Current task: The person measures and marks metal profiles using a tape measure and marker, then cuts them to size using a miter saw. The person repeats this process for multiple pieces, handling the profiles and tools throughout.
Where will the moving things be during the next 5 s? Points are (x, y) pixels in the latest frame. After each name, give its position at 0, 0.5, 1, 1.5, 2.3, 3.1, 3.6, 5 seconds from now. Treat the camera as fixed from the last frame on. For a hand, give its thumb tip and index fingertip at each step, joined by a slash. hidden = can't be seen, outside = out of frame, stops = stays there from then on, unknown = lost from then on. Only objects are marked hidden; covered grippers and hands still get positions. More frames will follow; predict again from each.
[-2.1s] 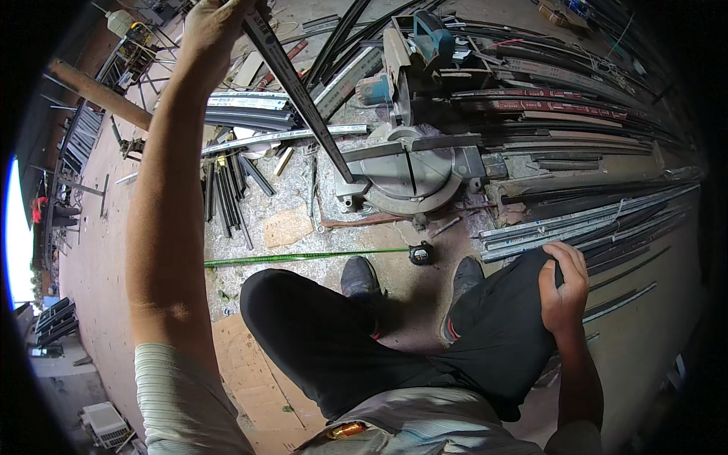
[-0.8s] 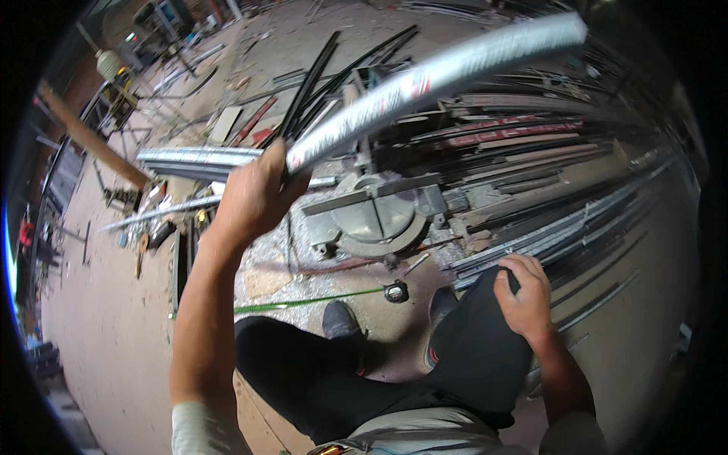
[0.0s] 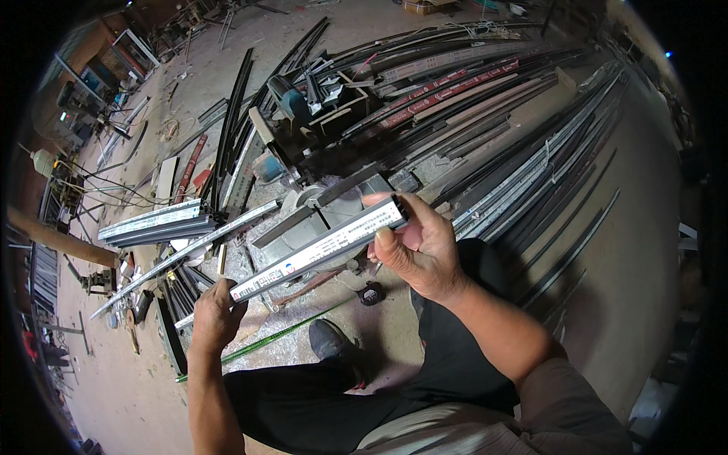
metal profile with white printed film: (298, 264) (305, 264) (282, 281) (260, 301) (243, 292) (202, 289) (229, 299) (212, 313)
tape measure with green blade: (289, 329) (289, 329) (289, 329) (289, 329) (289, 329) (289, 329) (289, 329) (240, 340)
left hand: (242, 304)/(232, 292) (248, 307)/(238, 293) (253, 309)/(242, 299) (251, 309)/(251, 304) (239, 302)/(237, 290) (161, 273)/(178, 266) (154, 301)/(163, 300) (157, 332)/(166, 326)
right hand: (372, 241)/(365, 207) (369, 251)/(360, 216) (379, 245)/(385, 212) (383, 281)/(385, 260) (356, 291)/(370, 268) (338, 300)/(348, 278) (311, 250)/(324, 265) (359, 278)/(355, 270)

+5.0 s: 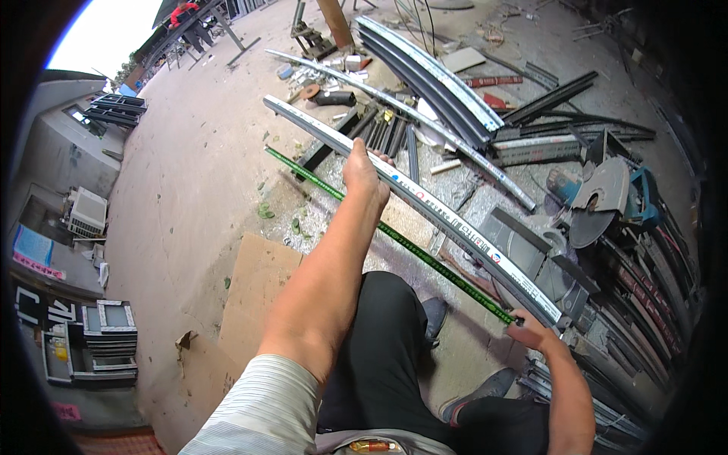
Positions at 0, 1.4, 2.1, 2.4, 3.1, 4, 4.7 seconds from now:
tape measure with green blade: (394, 234) (448, 179) (445, 180) (440, 182) (462, 224) (472, 231) (468, 228)
left hand: (352, 139)/(369, 149) (354, 138)/(386, 149) (355, 137)/(388, 146) (355, 137)/(387, 140) (349, 117)/(365, 121) (355, 109)/(357, 123) (326, 116)/(344, 109)
right hand: (509, 329)/(510, 318) (579, 337)/(576, 334) (577, 335)/(574, 333) (574, 336)/(573, 333) (572, 344)/(569, 331) (572, 342)/(574, 330) (574, 337)/(573, 330)

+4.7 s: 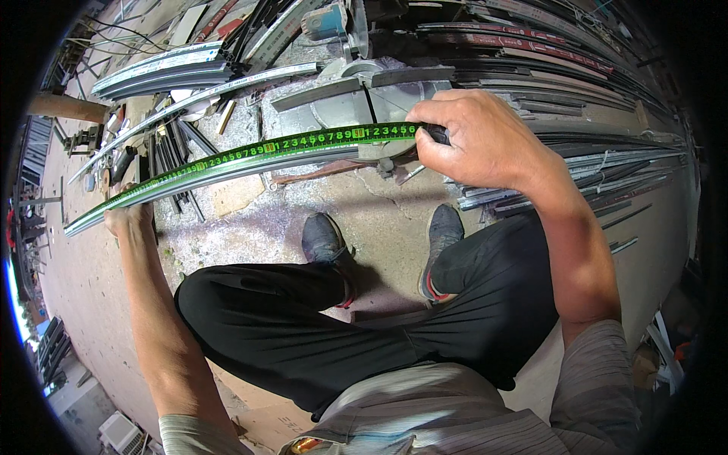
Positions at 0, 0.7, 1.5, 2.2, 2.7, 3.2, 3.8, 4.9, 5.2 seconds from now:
tape measure with green blade: (253, 151) (252, 151) (254, 151) (252, 152) (250, 153) (252, 154) (250, 154) (237, 161) (234, 163)
left hand: (108, 199)/(115, 178) (104, 198)/(118, 176) (109, 204)/(118, 184) (108, 204)/(121, 184) (106, 201)/(116, 190) (109, 204)/(119, 194) (108, 205)/(118, 196) (112, 214)/(123, 200) (113, 214)/(126, 199)
right hand: (427, 137)/(426, 131) (429, 139)/(419, 125) (424, 136)/(421, 127) (421, 137)/(417, 126) (421, 136)/(415, 125) (423, 142)/(413, 122) (421, 141)/(412, 121) (418, 142)/(418, 134) (417, 143)/(418, 136)

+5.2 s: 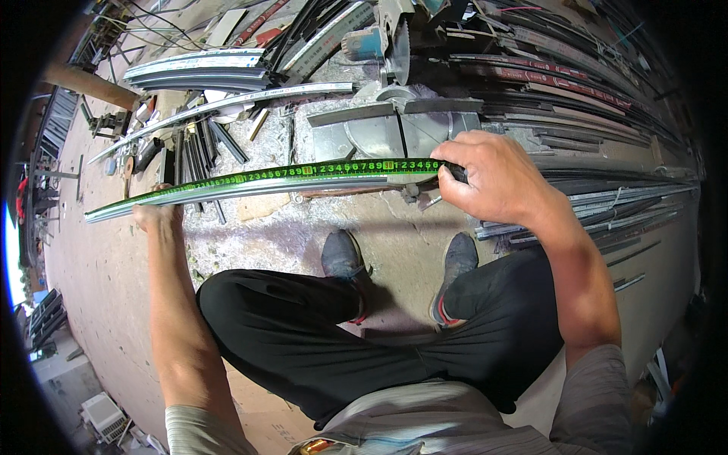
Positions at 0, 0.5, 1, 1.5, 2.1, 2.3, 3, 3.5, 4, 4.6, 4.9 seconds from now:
metal profile with white printed film: (237, 190) (234, 198) (233, 205) (237, 249) (237, 245) (240, 244) (228, 245) (216, 256) (189, 267) stops
tape measure with green blade: (275, 173) (261, 181) (243, 161) (245, 169) (271, 175) (266, 176) (257, 177) (248, 192) (243, 184) (236, 159) (242, 157)
left hand: (135, 202)/(151, 189) (138, 208)/(156, 195) (155, 215)/(172, 206) (203, 250)/(213, 250) (216, 246)/(220, 248) (220, 246)/(225, 247) (258, 236)/(267, 247) (244, 257)/(252, 264) (230, 251)/(266, 251) (392, 242)/(382, 225) (401, 234)/(387, 211)
right hand: (449, 175)/(449, 168) (443, 180)/(441, 172) (450, 173)/(443, 163) (454, 173)/(453, 167) (449, 175)/(443, 168) (449, 174)/(446, 168) (447, 175)/(443, 169) (428, 177)/(423, 168) (429, 181)/(430, 172) (437, 169)/(433, 162) (445, 170)/(441, 164)

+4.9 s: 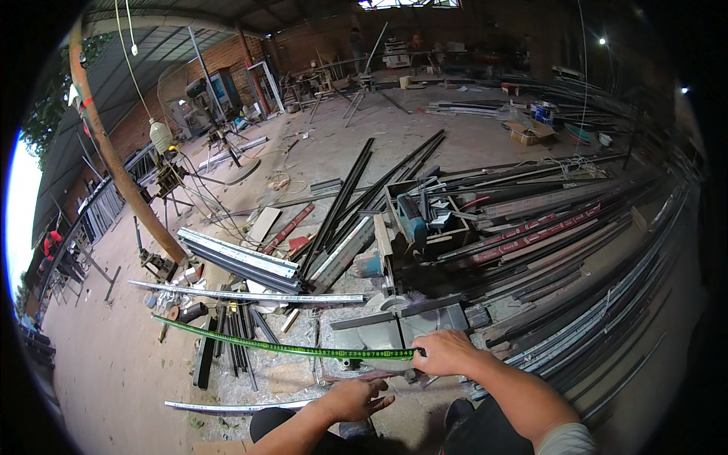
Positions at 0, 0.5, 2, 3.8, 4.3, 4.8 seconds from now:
left hand: (393, 401)/(385, 388) (385, 390)/(377, 381) (380, 385)/(374, 381) (380, 391)/(371, 384) stops

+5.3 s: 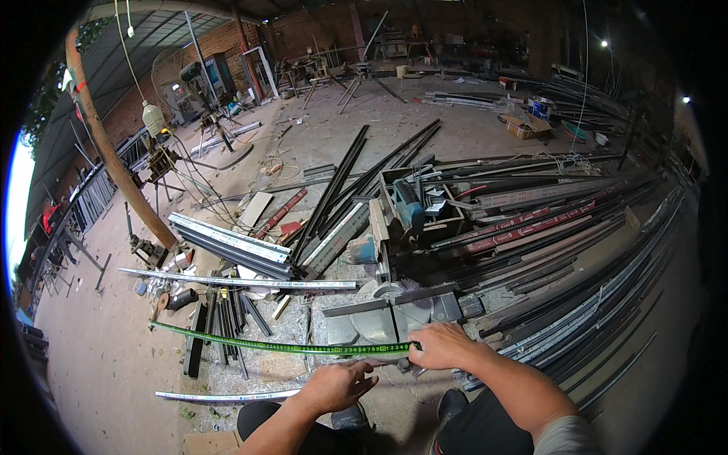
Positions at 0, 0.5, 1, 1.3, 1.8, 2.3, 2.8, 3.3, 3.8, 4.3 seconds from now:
tape measure with green blade: (284, 348) (284, 348) (285, 348) (285, 348) (285, 348) (285, 349) (285, 348) (285, 349) (299, 352) (300, 361)
left hand: (375, 382)/(366, 372) (373, 384)/(365, 376) (373, 386)/(364, 375) (373, 386)/(364, 376) (372, 387)/(363, 376) (373, 388)/(362, 377) (374, 388)/(364, 375) (370, 392)/(361, 376) (371, 397)/(362, 384) (384, 403)/(375, 389)

